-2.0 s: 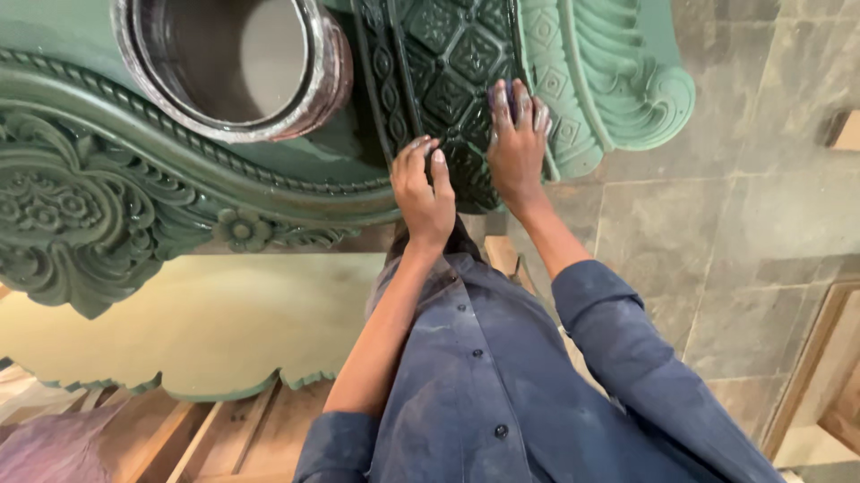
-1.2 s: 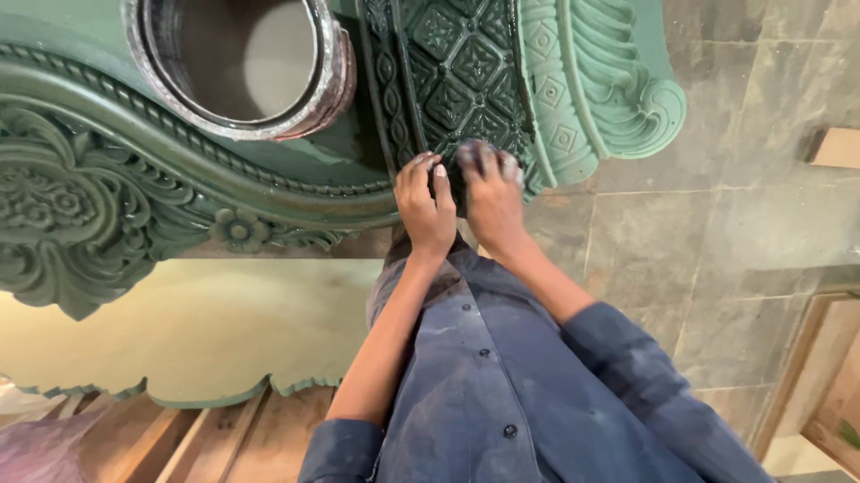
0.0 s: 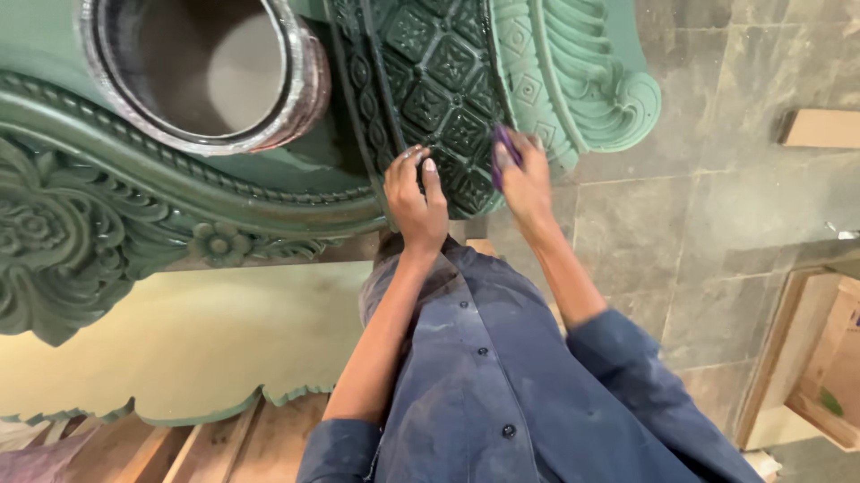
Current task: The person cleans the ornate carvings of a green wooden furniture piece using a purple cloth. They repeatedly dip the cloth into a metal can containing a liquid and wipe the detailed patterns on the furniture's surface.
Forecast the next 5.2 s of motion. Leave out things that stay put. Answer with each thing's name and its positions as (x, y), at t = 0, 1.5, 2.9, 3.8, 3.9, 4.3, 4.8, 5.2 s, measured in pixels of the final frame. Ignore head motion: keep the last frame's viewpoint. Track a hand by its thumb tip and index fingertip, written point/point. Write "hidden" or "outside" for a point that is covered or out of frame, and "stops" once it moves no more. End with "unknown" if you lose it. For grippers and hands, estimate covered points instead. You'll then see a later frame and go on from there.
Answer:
purple cloth: (504, 153) (472, 168) (446, 43) (423, 55) (430, 52) (426, 65) (421, 37) (463, 45)
left hand: (428, 162)/(426, 150) (422, 176)/(420, 164) (399, 164)/(399, 150) (390, 131)/(389, 116) (387, 129)/(386, 114) (383, 128)/(381, 116) (390, 108)/(390, 95) (385, 90)/(386, 78)
right hand: (500, 147)/(500, 131) (478, 210)/(468, 178) (444, 77)/(425, 48) (425, 82)/(401, 50) (426, 85)/(404, 56) (429, 94)/(409, 67) (416, 58)/(392, 36) (458, 60)/(446, 46)

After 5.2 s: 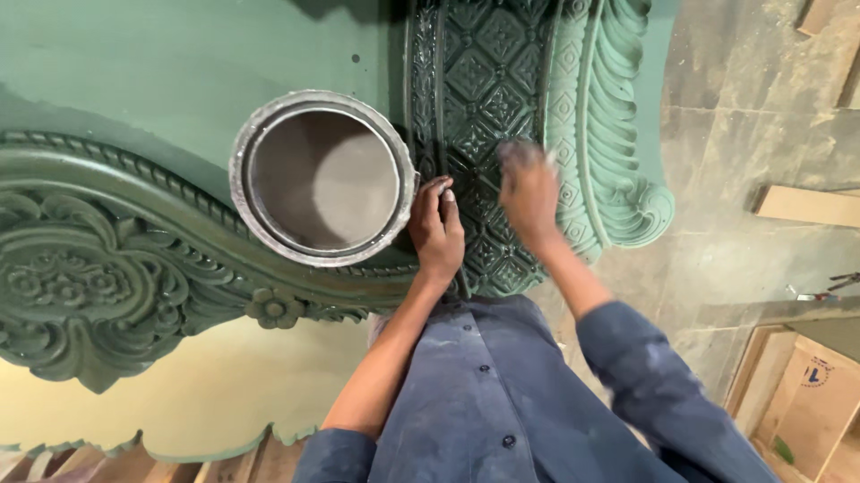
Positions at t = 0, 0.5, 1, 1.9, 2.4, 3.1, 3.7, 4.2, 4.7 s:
purple cloth: (516, 156) (540, 102) (547, 43) outside hidden hidden hidden hidden (473, 42)
left hand: (448, 193)/(450, 181) (465, 198)/(467, 186) (466, 195)/(468, 182) (453, 175)/(456, 163) (456, 170)/(459, 157) (460, 164)/(458, 152) (459, 166)/(459, 153) (459, 175)/(458, 163) (463, 169)/(460, 155)
right hand: (510, 167)/(501, 154) (526, 137)/(522, 102) (523, 74)/(533, 36) outside outside outside outside outside (467, 63)/(450, 60)

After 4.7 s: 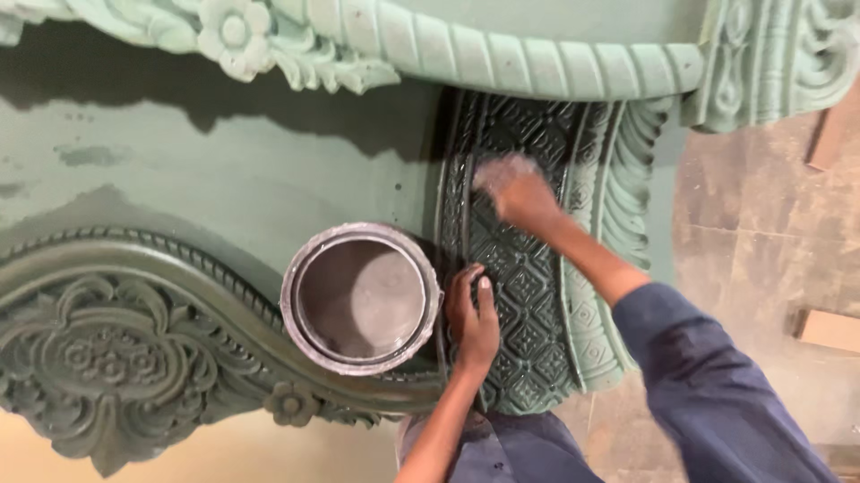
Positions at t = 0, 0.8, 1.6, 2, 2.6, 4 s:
purple cloth: (497, 172) (499, 225) (489, 316) (460, 317) (464, 356) hidden
left hand: (483, 281)/(481, 268) (453, 346)/(454, 333) (463, 388)/(458, 373) (452, 406)/(444, 391) (436, 397)/(426, 383) (406, 427)/(397, 414)
right hand: (492, 188)/(476, 185) (494, 246)/(482, 230) (482, 339)/(477, 316) (466, 331)/(455, 313) (472, 368)/(454, 360) (460, 266)/(452, 257)

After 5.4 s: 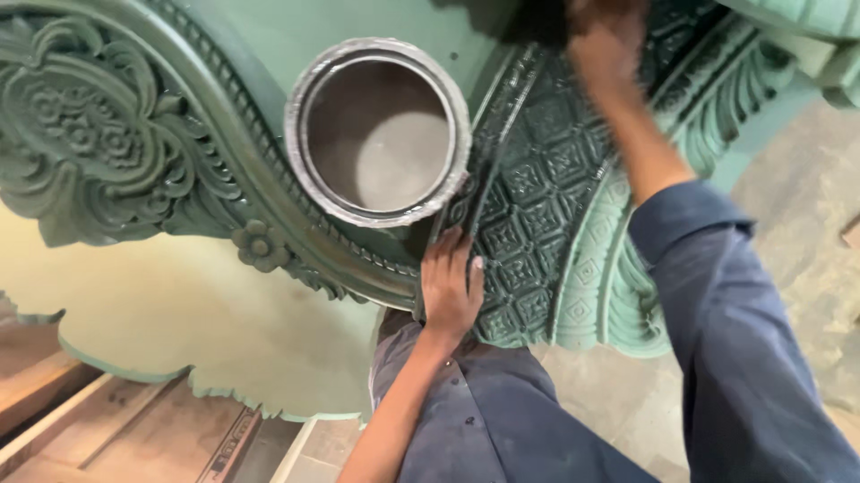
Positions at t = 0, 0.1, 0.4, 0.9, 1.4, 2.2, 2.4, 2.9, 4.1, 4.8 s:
purple cloth: hidden (543, 64) (546, 170) (551, 244) (568, 213) (578, 242) (533, 254) (554, 237) (527, 248) (549, 173)
left hand: (476, 262)/(466, 237) (477, 263)/(467, 239) (487, 284)/(477, 262) (484, 293)/(478, 274) (475, 287)/(472, 267) (488, 255)/(491, 236) (491, 253)/(495, 233) (496, 246)/(499, 231) (470, 210)/(474, 193) (466, 210)/(472, 192)
right hand: (577, 38)/(570, 7) (539, 117)/(527, 95) (559, 203)/(528, 176) (539, 256)/(542, 236) (562, 211)/(571, 208) (588, 232)/(593, 227) (546, 238)/(553, 242) (552, 232)/(554, 239) (526, 239)/(527, 228) (546, 173)/(546, 165)

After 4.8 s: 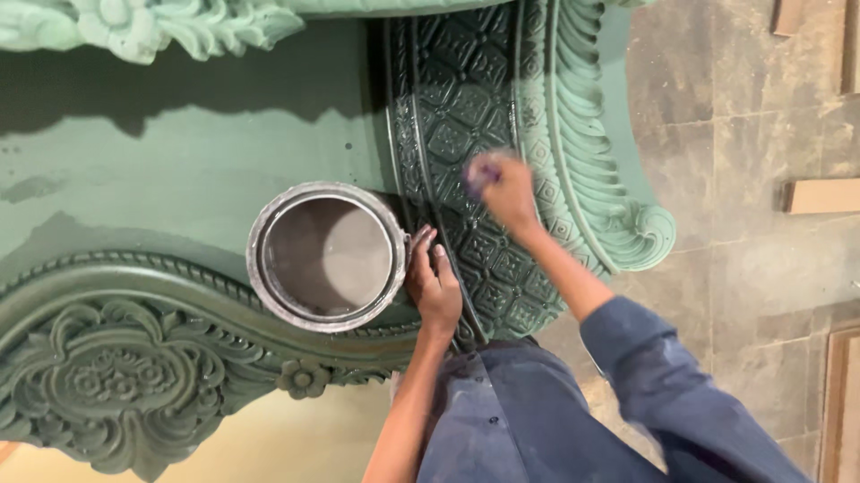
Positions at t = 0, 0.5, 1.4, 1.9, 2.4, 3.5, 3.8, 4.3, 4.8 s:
purple cloth: (482, 176) (469, 150) (494, 138) (460, 223) (486, 184) (528, 235) (440, 203) (500, 272) (471, 292)
left hand: (438, 248)/(433, 232) (438, 257)/(434, 242) (447, 258)/(444, 242) (447, 248)/(444, 235) (450, 247)/(444, 233) (469, 270)/(460, 255) (476, 289)/(464, 276) (469, 297)/(460, 284) (448, 308)/(439, 293)
right hand: (480, 177)/(476, 171) (471, 174)/(483, 137) (485, 155)/(503, 123) (479, 228)/(458, 204) (494, 196)/(484, 164) (542, 243)/(524, 220) (457, 215)/(440, 194) (517, 280)/(497, 261) (492, 293)/(463, 278)

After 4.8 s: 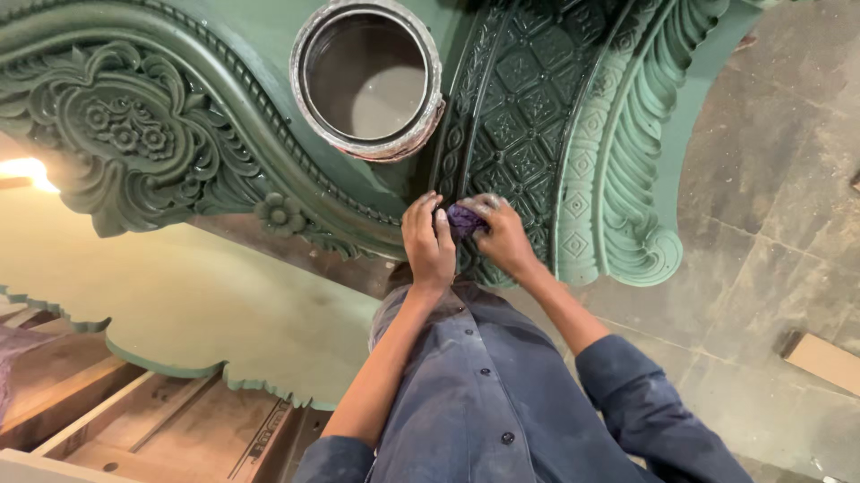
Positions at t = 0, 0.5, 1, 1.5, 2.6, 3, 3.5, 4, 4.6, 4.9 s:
purple cloth: (465, 220) (456, 179) (500, 144) (490, 234) (528, 188) (547, 198) (565, 211) (555, 181) (545, 197) (544, 212)
left hand: (440, 212)/(438, 196) (436, 206)/(435, 190) (431, 198)/(430, 182) (434, 207)/(430, 193) (451, 207)/(447, 189) (533, 218)/(532, 190) (509, 217)/(500, 188) (542, 189)/(531, 144) (528, 175)/(548, 169) (539, 187)/(553, 185)
right hand: (483, 232)/(465, 203) (480, 189)/(461, 161) (517, 163)/(504, 131) (503, 246)/(491, 213) (532, 200)/(532, 173) (570, 193)/(550, 186) (589, 208)/(599, 204) (624, 181)/(602, 166) (545, 201)/(562, 198) (553, 212)/(563, 204)

